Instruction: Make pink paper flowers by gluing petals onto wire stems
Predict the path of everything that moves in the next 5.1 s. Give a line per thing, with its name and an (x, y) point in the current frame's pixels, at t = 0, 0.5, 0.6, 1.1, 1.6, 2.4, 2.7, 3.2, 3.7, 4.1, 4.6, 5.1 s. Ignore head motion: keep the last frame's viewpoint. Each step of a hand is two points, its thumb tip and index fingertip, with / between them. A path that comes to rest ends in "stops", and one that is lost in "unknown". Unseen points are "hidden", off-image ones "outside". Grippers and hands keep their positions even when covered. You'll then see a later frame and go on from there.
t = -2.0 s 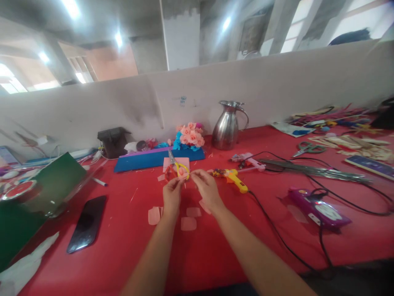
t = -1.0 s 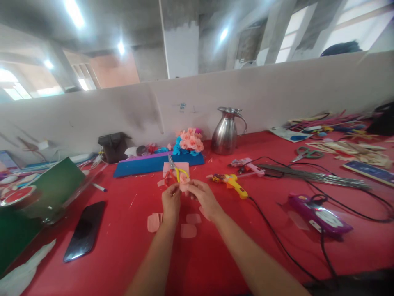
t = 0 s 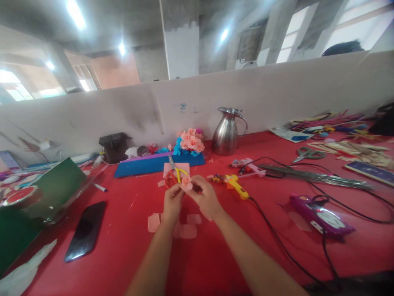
left hand: (188, 187)/(191, 183) (186, 187)/(186, 187) (186, 187)/(184, 187) (185, 185)/(184, 186) (185, 184)/(185, 181) (186, 186)/(186, 185) (185, 187)/(186, 184) (179, 185)/(181, 183) (181, 185)/(184, 185) stops
right hand: (185, 188)/(185, 186) (184, 187)/(184, 187) (183, 188)/(183, 187) (185, 187)/(185, 190) (185, 187)/(183, 188) (186, 187)/(183, 189) (185, 187)/(184, 190) (191, 183)/(189, 183) (191, 183)/(190, 183) (190, 183)/(191, 179) (191, 183)/(190, 184) (191, 183)/(189, 182)

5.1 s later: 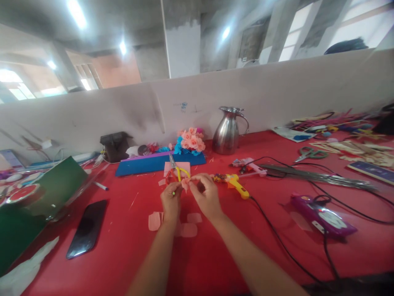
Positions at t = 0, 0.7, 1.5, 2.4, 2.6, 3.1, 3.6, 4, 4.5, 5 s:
pink paper flower on a green stem: (186, 183) (186, 183) (186, 184) (186, 186) (185, 186) (185, 185) (185, 184) (186, 184) (173, 178) (173, 177)
left hand: (183, 185)/(186, 184) (183, 185)/(186, 183) (184, 185)/(186, 182) (184, 186)/(187, 188) (184, 185)/(187, 186) (183, 185)/(186, 186) (183, 186)/(186, 185) (183, 186)/(186, 184) (172, 183)/(174, 179) (173, 182)/(175, 180)
right hand: (191, 182)/(190, 181) (190, 183)/(191, 177) (191, 183)/(189, 183) (191, 184)/(187, 184) (191, 186)/(186, 183) (191, 185)/(186, 183) (200, 179)/(197, 177) (192, 185)/(189, 183) (189, 183)/(185, 180) (177, 182)/(177, 173)

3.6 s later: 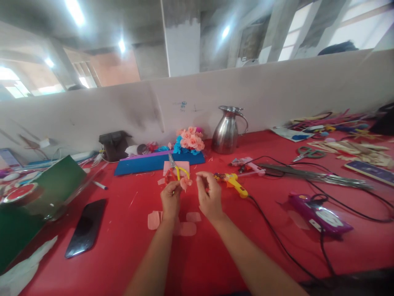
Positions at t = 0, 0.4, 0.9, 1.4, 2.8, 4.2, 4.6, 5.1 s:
pink paper flower on a green stem: (184, 183) (185, 183) (173, 177) (173, 176) (183, 181) stops
scissors with yellow and red handles: (174, 167) (174, 167) (174, 167) (175, 166) (188, 163) (222, 193) (223, 193) (223, 189)
left hand: (182, 185)/(185, 184) (183, 185)/(185, 183) (171, 182)/(173, 178) (172, 181)/(175, 179) (180, 185)/(185, 181) stops
right hand: (200, 178)/(196, 176) (192, 184)/(188, 182) (188, 182)/(184, 179) (176, 181)/(176, 172) (189, 176)/(191, 163) (234, 206)/(224, 189) (233, 203)/(223, 186) (235, 199)/(224, 182)

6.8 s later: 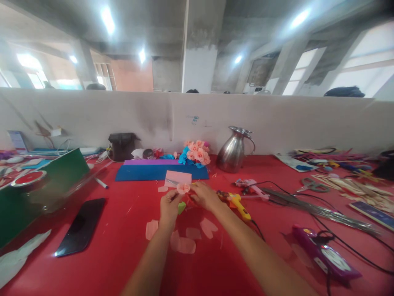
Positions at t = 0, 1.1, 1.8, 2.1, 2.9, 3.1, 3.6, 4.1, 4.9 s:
pink paper flower on a green stem: (183, 190) (188, 194) (188, 195) (188, 194) (189, 195) (188, 196) (187, 194) (186, 191) (188, 190)
right hand: (194, 192)/(189, 188) (196, 193)/(194, 191) (196, 193)/(195, 192) (195, 193)/(194, 194) (194, 192)/(192, 194) (194, 193)/(191, 195) (194, 192)/(192, 193) (194, 194)/(193, 191) (195, 193)/(194, 189)

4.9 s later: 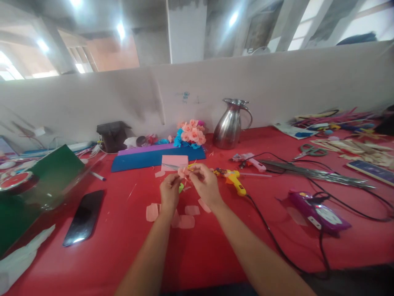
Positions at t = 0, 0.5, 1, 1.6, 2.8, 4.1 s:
right hand: (189, 173)/(189, 170) (186, 175)/(184, 175) (185, 177)/(183, 176) (187, 175)/(185, 175) (189, 173)/(186, 174) (192, 174)/(191, 172)

